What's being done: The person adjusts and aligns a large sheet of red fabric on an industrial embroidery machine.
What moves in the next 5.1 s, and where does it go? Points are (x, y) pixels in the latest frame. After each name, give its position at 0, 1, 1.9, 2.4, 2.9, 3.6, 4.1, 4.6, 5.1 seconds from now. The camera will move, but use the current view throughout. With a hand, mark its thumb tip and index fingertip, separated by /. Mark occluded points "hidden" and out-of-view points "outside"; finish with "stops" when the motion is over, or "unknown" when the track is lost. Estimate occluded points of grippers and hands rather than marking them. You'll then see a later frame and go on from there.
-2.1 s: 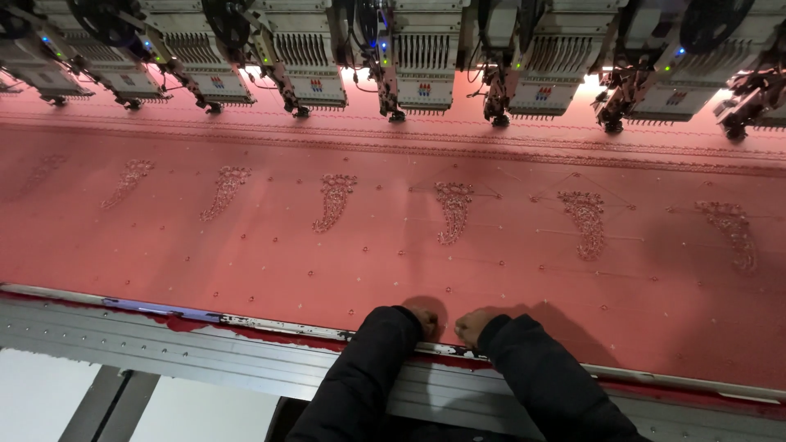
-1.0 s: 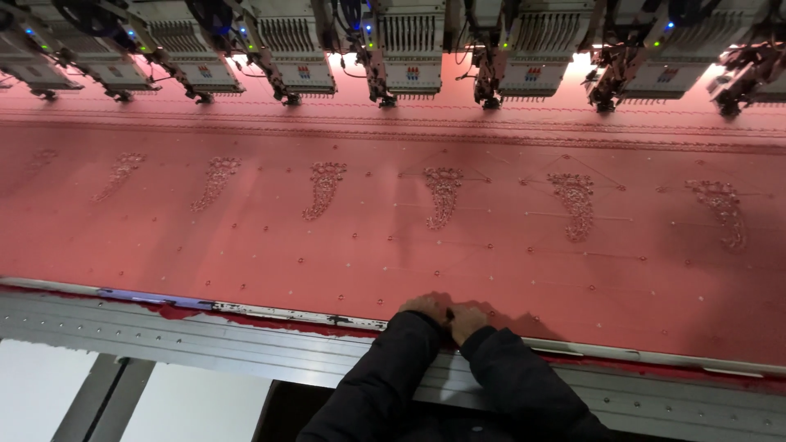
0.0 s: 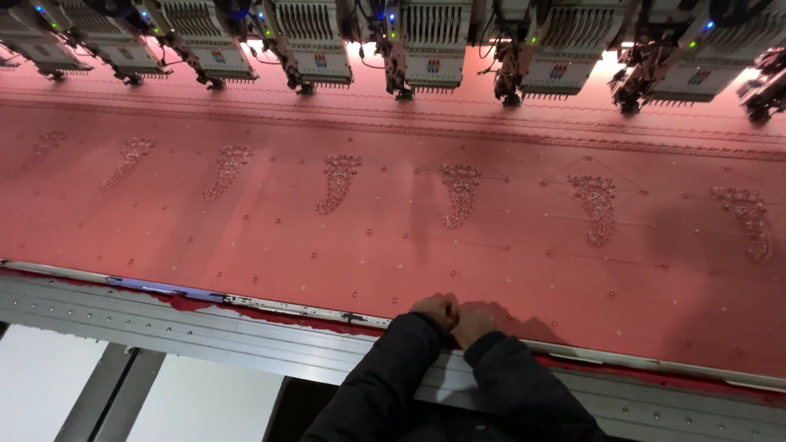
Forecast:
red embroidered fabric sheet: (399, 226) (394, 231) (393, 233) (393, 231) (388, 234) (392, 234) (394, 233) (394, 233) (386, 237)
left hand: (451, 315)/(447, 316) (430, 298)/(435, 303) (425, 291)/(422, 289) (439, 297)/(439, 300) (436, 282)/(436, 284) (433, 290)/(427, 281) (436, 292)/(434, 287) (445, 286)/(453, 290) (478, 287)/(473, 274)
right hand: (464, 323)/(469, 329) (470, 311)/(469, 306) (477, 301)/(477, 300) (479, 305)/(468, 310) (505, 317)/(500, 326) (463, 292)/(469, 287) (465, 291)/(470, 296) (506, 312)/(497, 312) (495, 277)/(501, 282)

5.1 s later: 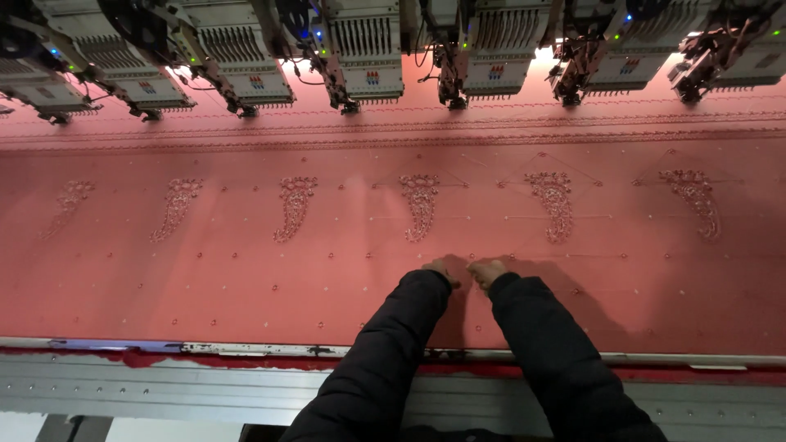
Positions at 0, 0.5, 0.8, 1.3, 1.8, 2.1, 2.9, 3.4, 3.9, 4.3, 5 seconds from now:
red embroidered fabric sheet: (357, 243) (355, 246) (359, 245) (367, 234) (378, 238) (382, 236) (385, 240) (386, 237) (392, 233) (398, 236) (407, 236)
left hand: (453, 282)/(448, 269) (470, 267)/(468, 255) (460, 273)/(459, 271) (393, 275)/(400, 277) (376, 279)/(377, 282) (402, 267)/(395, 273) (404, 257)/(410, 258) (375, 279)/(379, 291) (351, 288)/(362, 284) (372, 297)/(380, 291) (393, 287)/(402, 283)
right hand: (469, 269)/(475, 274) (470, 267)/(467, 267) (473, 264)/(467, 265) (475, 285)/(467, 284) (413, 279)/(422, 283) (412, 265)/(426, 270) (417, 271)/(417, 278) (445, 297)/(436, 296) (403, 291)/(402, 294) (406, 288)/(412, 294) (417, 288)/(411, 287)

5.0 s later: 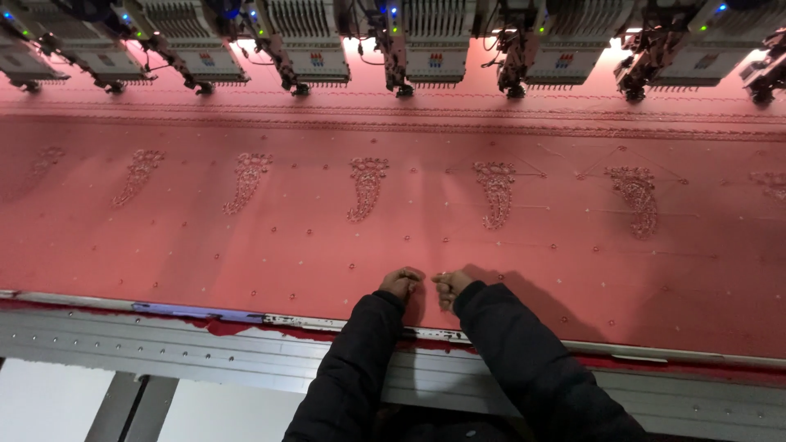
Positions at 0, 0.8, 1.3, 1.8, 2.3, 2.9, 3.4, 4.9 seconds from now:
red embroidered fabric sheet: (429, 227) (399, 232) (398, 232) (401, 232) (400, 233) (408, 224) (396, 237) (401, 242)
left hand: (412, 277)/(422, 274) (452, 258)/(445, 239) (454, 256)/(452, 239) (464, 255)/(459, 250) (463, 252)/(458, 249) (457, 264)/(460, 268) (407, 221)/(406, 223) (402, 239)/(405, 239)
right hand: (437, 280)/(432, 278) (470, 259)/(484, 246) (478, 251)/(483, 244) (485, 254)/(483, 261) (470, 290)/(462, 275) (483, 279)/(486, 282) (525, 240)/(527, 242) (530, 274)/(521, 272)

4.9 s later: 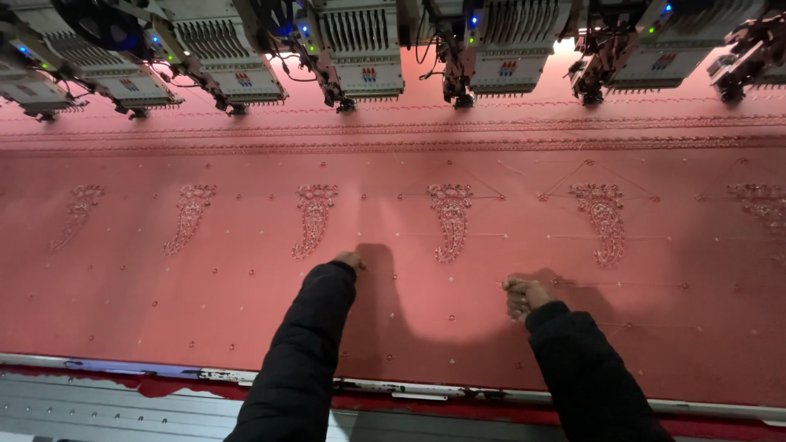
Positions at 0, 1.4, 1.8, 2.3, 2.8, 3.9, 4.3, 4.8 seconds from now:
left hand: (382, 256)/(386, 256) (430, 256)/(428, 256) (428, 266)/(406, 247) (433, 266)/(425, 255) (419, 274)/(426, 275) (443, 221)/(437, 218) (431, 241)/(434, 239) (425, 291)/(436, 289)
right hand: (510, 285)/(500, 283) (471, 266)/(461, 266) (476, 239)/(469, 229) (462, 246)/(473, 228) (483, 250)/(480, 252) (470, 263)/(476, 258) (477, 257)/(471, 267) (486, 300)/(477, 308)

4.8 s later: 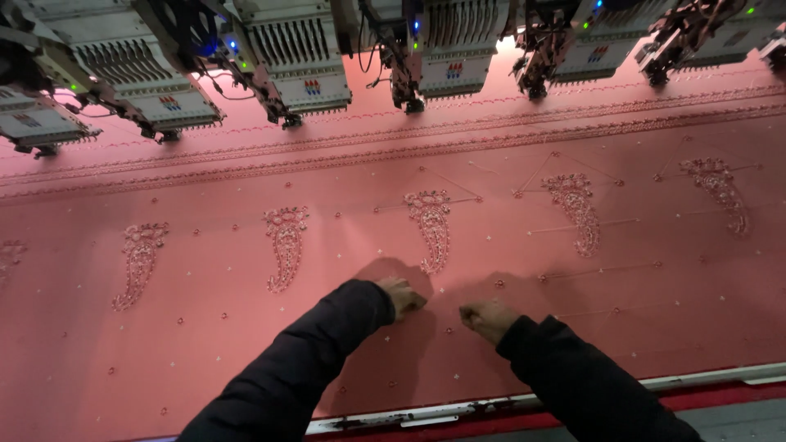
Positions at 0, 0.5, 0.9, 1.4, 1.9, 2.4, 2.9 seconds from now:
red embroidered fabric sheet: (359, 282) (350, 291) (340, 295) (341, 291) (333, 289) (341, 284) (350, 283)
left hand: (408, 305)/(419, 302) (457, 221)/(468, 217) (484, 231)/(479, 229) (473, 230)/(467, 230) (480, 244)/(477, 237) (412, 227)/(406, 222) (400, 210)/(388, 195)
right hand: (471, 306)/(462, 315) (490, 219)/(492, 221) (465, 219)/(473, 222) (471, 215)/(470, 216) (478, 220)/(471, 221) (438, 227)/(438, 224) (419, 217)/(433, 201)

